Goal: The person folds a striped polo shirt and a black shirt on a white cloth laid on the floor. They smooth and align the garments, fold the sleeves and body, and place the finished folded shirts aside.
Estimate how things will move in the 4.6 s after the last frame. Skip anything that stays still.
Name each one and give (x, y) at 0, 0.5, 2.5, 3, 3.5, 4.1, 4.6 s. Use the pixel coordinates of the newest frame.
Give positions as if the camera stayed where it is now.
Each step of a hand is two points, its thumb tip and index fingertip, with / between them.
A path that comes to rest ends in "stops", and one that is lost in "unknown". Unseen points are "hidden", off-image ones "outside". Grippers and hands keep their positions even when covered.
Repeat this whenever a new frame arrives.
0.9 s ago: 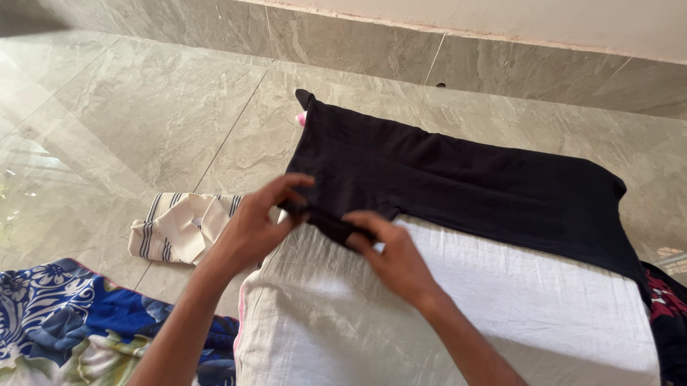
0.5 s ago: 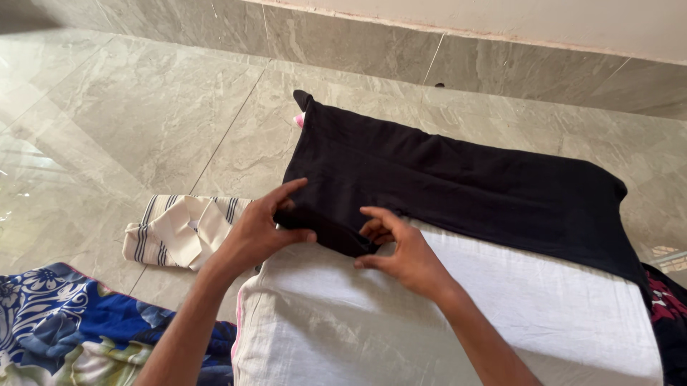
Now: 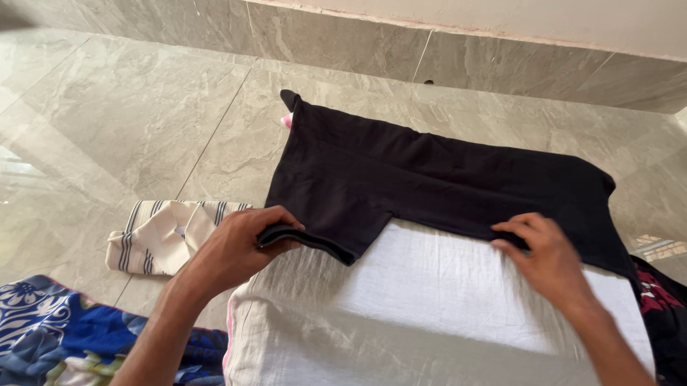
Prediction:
black polo shirt: (440, 184) (442, 186) (435, 139) (432, 214) (433, 213) (445, 216) (445, 215)
left hand: (297, 248)/(298, 233) (294, 229)/(287, 218) (274, 132)/(256, 63) (246, 291)/(273, 234) (243, 314)/(252, 266) (263, 279)/(261, 232) (245, 276)/(248, 251)
right hand: (494, 245)/(497, 228) (537, 250)/(544, 229) (655, 218)/(645, 208) (630, 321)/(621, 304) (606, 314)/(647, 289) (543, 306)/(532, 273) (621, 332)/(608, 302)

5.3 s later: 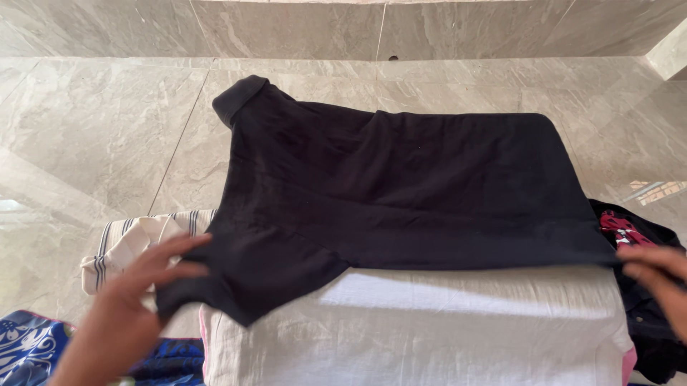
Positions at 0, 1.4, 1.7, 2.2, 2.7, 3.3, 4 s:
black polo shirt: (399, 195) (412, 172) (423, 117) (419, 24) (385, 16) (383, 14) (398, 188)
left hand: (190, 297)/(209, 273) (241, 197)/(196, 147) (208, 73)/(183, 35) outside outside outside (192, 265)/(176, 207)
right hand: (631, 268)/(624, 256) (633, 204)/(624, 193) (666, 76)/(656, 69) outside outside outside (649, 279)/(622, 264)

